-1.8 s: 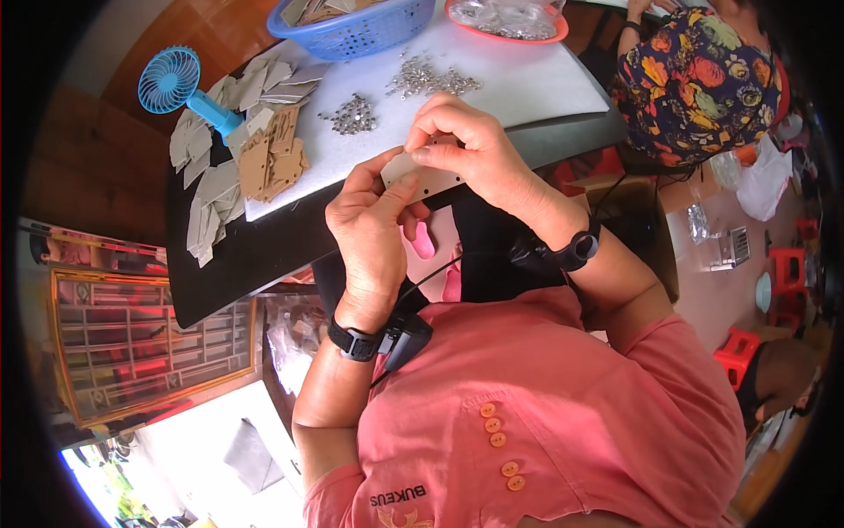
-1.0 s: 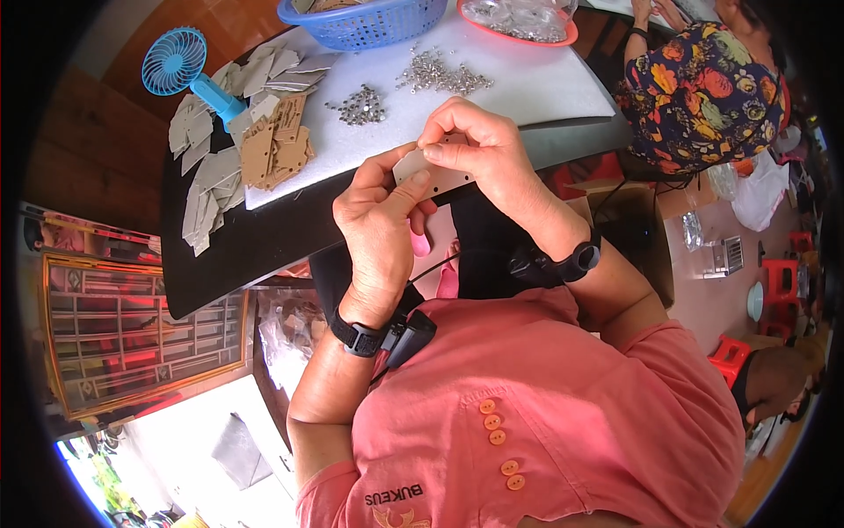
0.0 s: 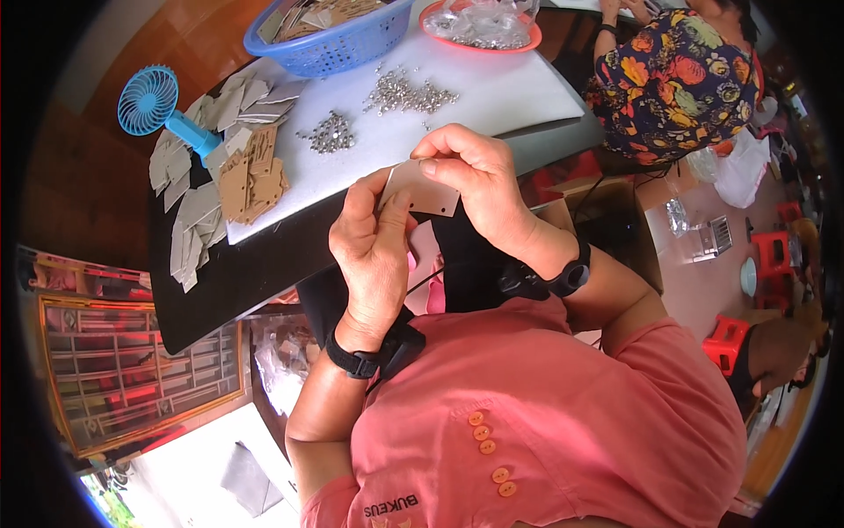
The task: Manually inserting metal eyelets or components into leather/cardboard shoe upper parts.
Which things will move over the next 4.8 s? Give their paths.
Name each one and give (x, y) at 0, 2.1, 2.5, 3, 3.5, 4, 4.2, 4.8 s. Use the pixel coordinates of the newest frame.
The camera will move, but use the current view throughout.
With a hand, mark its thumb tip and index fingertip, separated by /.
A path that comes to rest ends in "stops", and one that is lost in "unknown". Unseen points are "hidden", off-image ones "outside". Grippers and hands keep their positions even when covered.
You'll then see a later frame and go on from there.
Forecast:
layered grey and brown shoe upper piece: (421, 189) (412, 192) (414, 188) (415, 198) (418, 199) (412, 201) (396, 183) (367, 198)
left hand: (405, 196)/(399, 178) (400, 188)/(391, 169) (402, 190)/(386, 164) (403, 196)/(367, 157) (403, 196)/(368, 157) (404, 195)/(372, 159) (394, 199)/(371, 172) (377, 221)/(369, 203)
right hand: (425, 168)/(420, 159) (395, 169)/(399, 165) (396, 167)/(390, 152) (391, 173)/(386, 167) (391, 176)/(386, 172) (387, 174)/(389, 174) (388, 153)/(389, 152) (402, 198)/(404, 194)

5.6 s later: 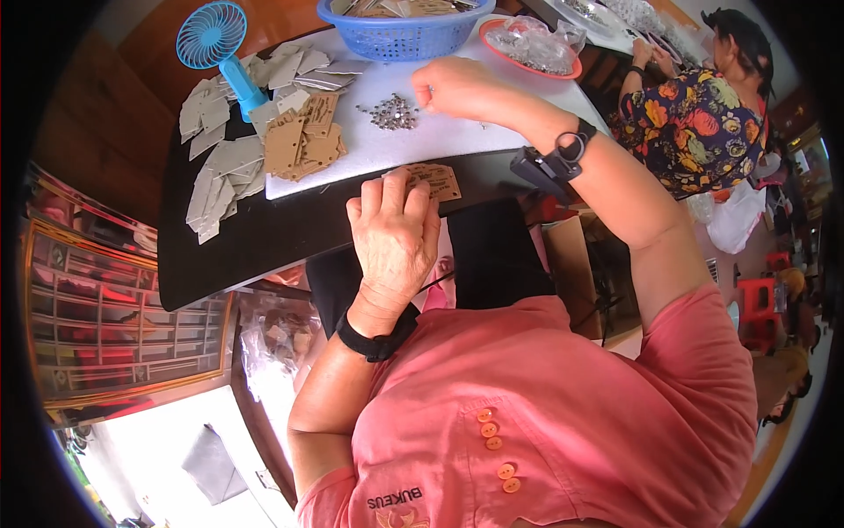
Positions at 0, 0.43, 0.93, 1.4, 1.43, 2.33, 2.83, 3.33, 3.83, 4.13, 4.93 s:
layered grey and brown shoe upper piece: (425, 183) (426, 183) (427, 183) (438, 184) (437, 184) (441, 188) (444, 189) (439, 188) (439, 187) (439, 187) (465, 196)
left hand: (429, 203)/(426, 188) (431, 203)/(426, 188) (431, 203)/(434, 186) (440, 207)/(447, 187) (440, 207)/(447, 187) (447, 225)/(451, 189) (446, 226)/(454, 190) (445, 219)/(448, 191) (441, 217)/(444, 193) (440, 215)/(443, 193) (452, 228)/(467, 202)
right hand: (431, 107)/(428, 101) (420, 114)/(420, 106) (455, 138)/(460, 135) (466, 168)/(469, 169) (466, 168)/(469, 169) (473, 176)/(477, 179) (475, 176)/(481, 177) (440, 127)/(445, 125) (430, 126)/(432, 118) (426, 125)/(430, 118) (470, 174)/(474, 173)

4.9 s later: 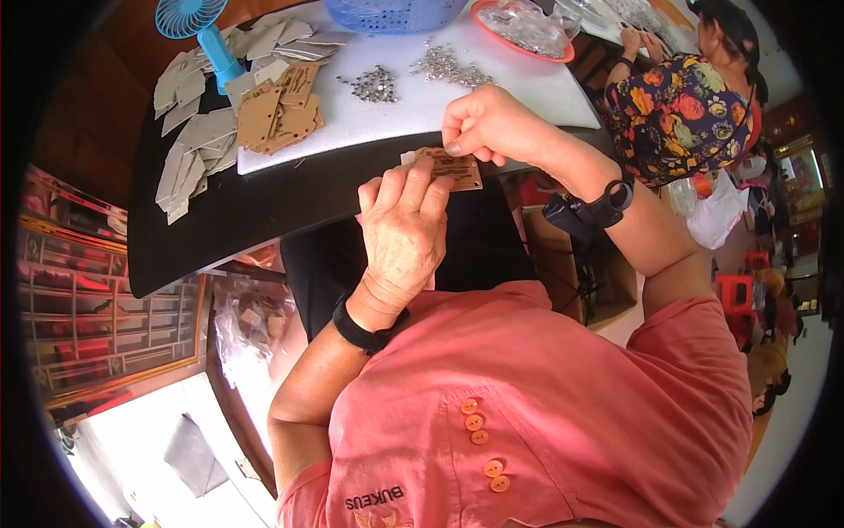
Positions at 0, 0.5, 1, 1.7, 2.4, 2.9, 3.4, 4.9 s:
left hand: (431, 204)/(447, 177) (427, 200)/(446, 175) (425, 202)/(445, 177) (420, 204)/(438, 180) (420, 202)/(438, 183) (424, 208)/(440, 185) (421, 195)/(431, 180) (305, 156)/(284, 112)
right hand: (451, 148)/(455, 148) (448, 145)/(456, 146) (405, 100)/(402, 96) (408, 101)/(408, 96) (427, 147)/(434, 149) (428, 150)/(434, 152) (427, 145)/(431, 140) (402, 128)/(403, 108)

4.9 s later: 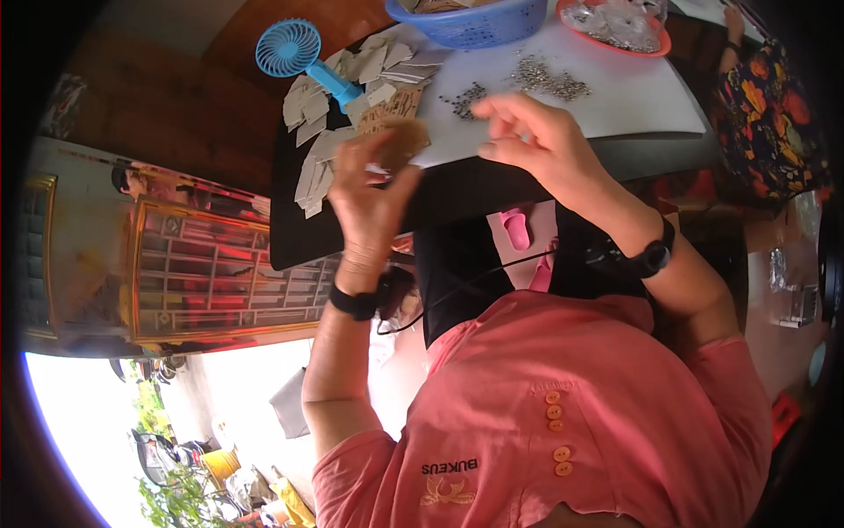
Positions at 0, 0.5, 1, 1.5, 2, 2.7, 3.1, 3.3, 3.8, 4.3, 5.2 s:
brown perforated backing piece: (398, 143) (490, 150) (494, 148) (498, 131) (523, 129) (514, 151) (520, 150) hidden hidden hidden hidden
light grey perforated shoe upper piece: hidden (337, 146) (326, 140) (411, 177) (476, 175) (498, 156) (516, 165) (516, 161) (527, 158) (521, 170) (497, 163)
left hand: (415, 169)/(392, 134) (340, 162)/(333, 132) (323, 153)/(311, 127) (371, 174)/(426, 160) (470, 182)/(487, 171) (475, 151)/(524, 143) (495, 168)/(468, 120) (503, 173)/(510, 145) (514, 173)/(520, 150) (521, 184)/(524, 159) (496, 164)/(487, 132)
right hand: (489, 145)/(490, 126) (501, 136)/(488, 118) (509, 134)/(496, 118) (519, 125)/(505, 103) (551, 122)/(531, 96) (533, 175)/(529, 156) (549, 153)/(540, 138) (543, 168)/(535, 145) (543, 159)/(544, 149) (546, 170)/(547, 160) (566, 102)/(558, 97)

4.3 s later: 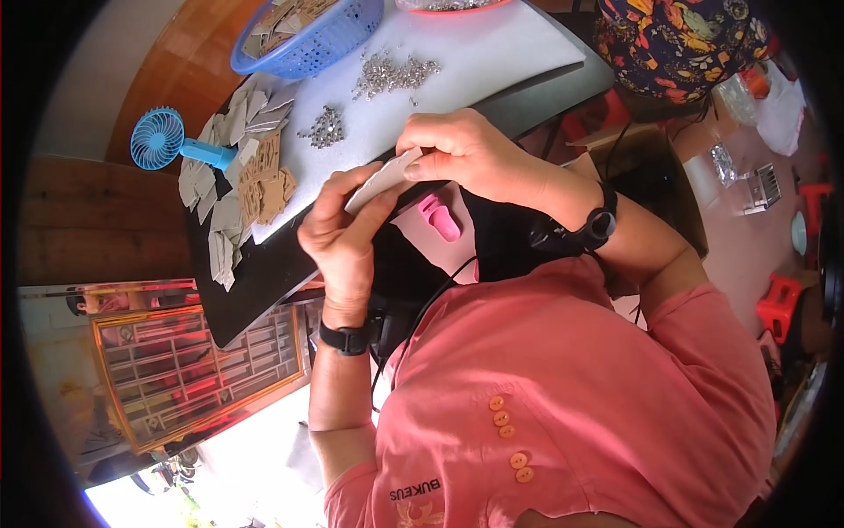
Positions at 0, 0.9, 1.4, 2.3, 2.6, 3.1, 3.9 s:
light grey perforated shoe upper piece: (384, 181) (363, 181) (364, 180) (365, 179) (364, 180) (367, 178) (389, 158)
left hand: (390, 195)/(382, 168) (360, 184)/(345, 154) (363, 181)/(354, 158) (364, 182)/(354, 158) (361, 182)/(352, 157) (361, 179)/(354, 154) (381, 158)/(380, 138)
right hand: (410, 171)/(408, 159) (421, 88)/(412, 86) (427, 84)/(419, 85) (452, 76)/(457, 71) (452, 75)/(455, 73) (455, 83)/(449, 82) (399, 122)/(398, 120)

